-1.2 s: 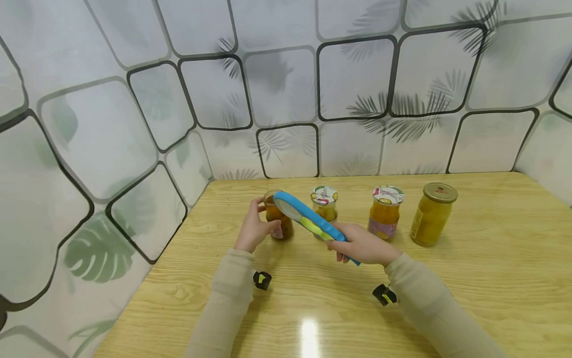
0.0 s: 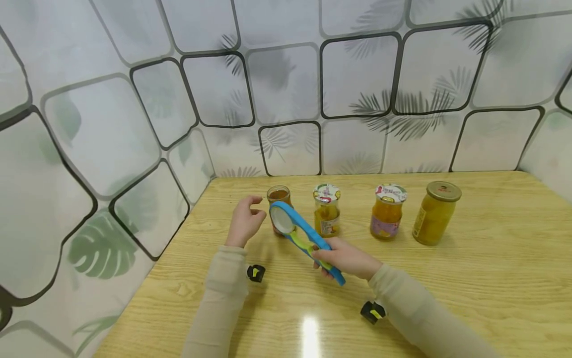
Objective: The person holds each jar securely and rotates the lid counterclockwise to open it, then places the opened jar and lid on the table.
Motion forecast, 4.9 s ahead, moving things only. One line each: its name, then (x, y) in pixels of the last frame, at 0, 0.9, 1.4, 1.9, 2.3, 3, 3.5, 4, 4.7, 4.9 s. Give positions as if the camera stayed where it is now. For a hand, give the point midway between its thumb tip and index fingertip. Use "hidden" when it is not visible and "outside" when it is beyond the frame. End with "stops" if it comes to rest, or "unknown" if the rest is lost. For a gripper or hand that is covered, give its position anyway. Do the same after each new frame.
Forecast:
blue and green jar opener: (307, 237) (306, 253) (305, 256) (305, 257) (305, 258) (304, 259) (305, 259) (305, 256) (307, 245) (307, 240)
small white jar lid: (282, 220) (280, 239) (279, 240) (280, 243) (281, 243) (292, 246) stops
right hand: (313, 257) (312, 269) (309, 269) (308, 267) (307, 266) (309, 272) (309, 273) (307, 273) (310, 263) (311, 259)

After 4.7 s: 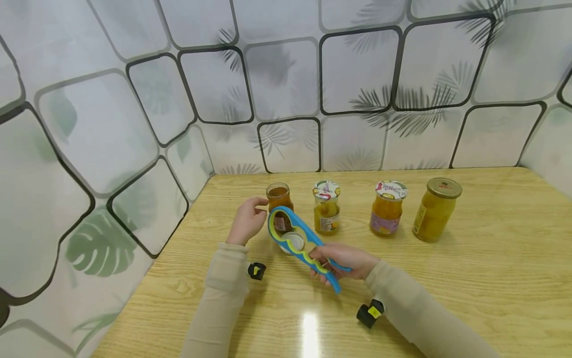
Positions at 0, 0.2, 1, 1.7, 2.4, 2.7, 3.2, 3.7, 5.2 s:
blue and green jar opener: (307, 243) (306, 238) (318, 214) (335, 200) (357, 184) (368, 176) (373, 173) (382, 172) (386, 169)
left hand: (267, 206) (267, 206) (267, 206) (267, 207) (269, 207) (270, 207) (269, 206) (269, 205) (314, 205)
right hand: (310, 261) (310, 257) (326, 235) (337, 221) (355, 206) (365, 198) (370, 195) (377, 190) (379, 188)

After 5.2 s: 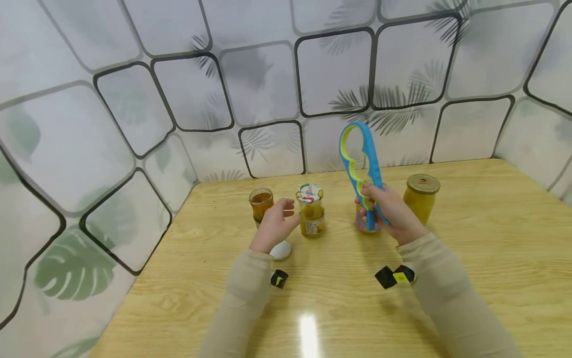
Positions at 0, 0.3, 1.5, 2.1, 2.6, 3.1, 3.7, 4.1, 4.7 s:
blue and green jar opener: (365, 169) (364, 169) (361, 172) (359, 172) (359, 170) (347, 167) (334, 189) (330, 196) (330, 197)
left hand: (297, 208) (304, 199) (311, 201) (314, 202) (318, 204) (313, 189) stops
right hand: (359, 188) (359, 190) (357, 192) (356, 193) (357, 194) (361, 188) (356, 200) (354, 204) (355, 204)

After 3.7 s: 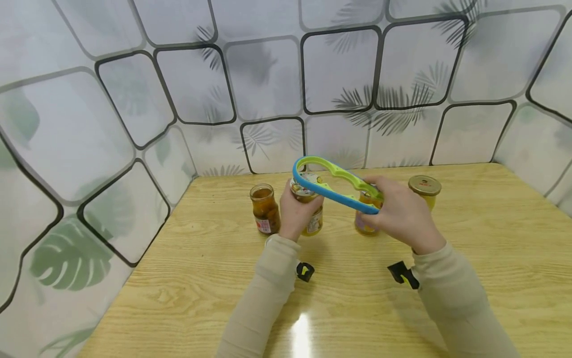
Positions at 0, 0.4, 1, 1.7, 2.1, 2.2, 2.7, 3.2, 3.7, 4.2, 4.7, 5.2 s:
blue and green jar opener: (337, 187) (333, 194) (333, 195) (334, 195) (335, 195) (336, 195) (337, 195) (336, 196) (334, 198) (342, 199) (346, 202) (349, 203)
small glass jar of yellow fruit: (309, 211) (310, 213) (311, 214) (311, 214) (312, 214) (313, 215) (313, 215) (314, 217) (311, 219) (317, 223) (320, 226) (321, 228)
white jar lid with fruit print: (307, 182) (309, 184) (309, 185) (310, 186) (311, 185) (312, 185) (312, 186) (312, 189) (310, 190) (316, 193) (320, 196) (321, 198)
left hand: (315, 187) (317, 188) (317, 189) (319, 190) (320, 190) (320, 190) (320, 190) (322, 193) (320, 195) (327, 200) (330, 203) (332, 207)
right hand: (359, 198) (357, 203) (358, 203) (357, 205) (360, 207) (361, 207) (362, 206) (361, 210) (359, 211) (368, 210) (376, 209) (380, 208)

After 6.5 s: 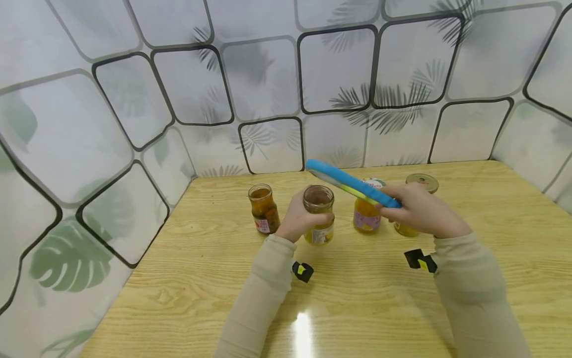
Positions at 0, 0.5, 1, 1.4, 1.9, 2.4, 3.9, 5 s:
left hand: (330, 203) (328, 201) (328, 204) (328, 206) (328, 206) (326, 206) (316, 215) (316, 206)

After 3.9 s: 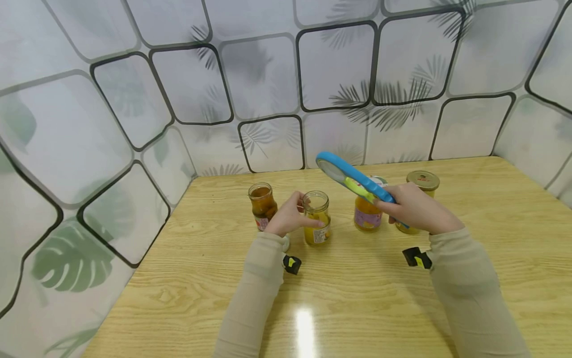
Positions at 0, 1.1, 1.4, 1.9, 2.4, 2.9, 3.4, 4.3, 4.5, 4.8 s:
blue and green jar opener: (357, 180) (357, 180) (357, 179) (360, 177) (361, 172) (360, 161) (355, 165) (347, 191) (350, 196) (349, 203)
small glass jar of yellow fruit: (316, 218) (316, 210) (316, 207) stops
white jar lid with fruit print: (332, 170) (332, 169) (332, 169) (335, 165) (334, 157) (337, 140) (334, 143) (323, 175) (325, 181) (325, 184)
left hand: (316, 213) (316, 204) (315, 201) (314, 200) (312, 197) stops
right hand: (378, 208) (378, 207) (378, 207) (380, 204) (377, 201) (367, 186) (362, 195) (357, 221) (362, 228) (356, 224)

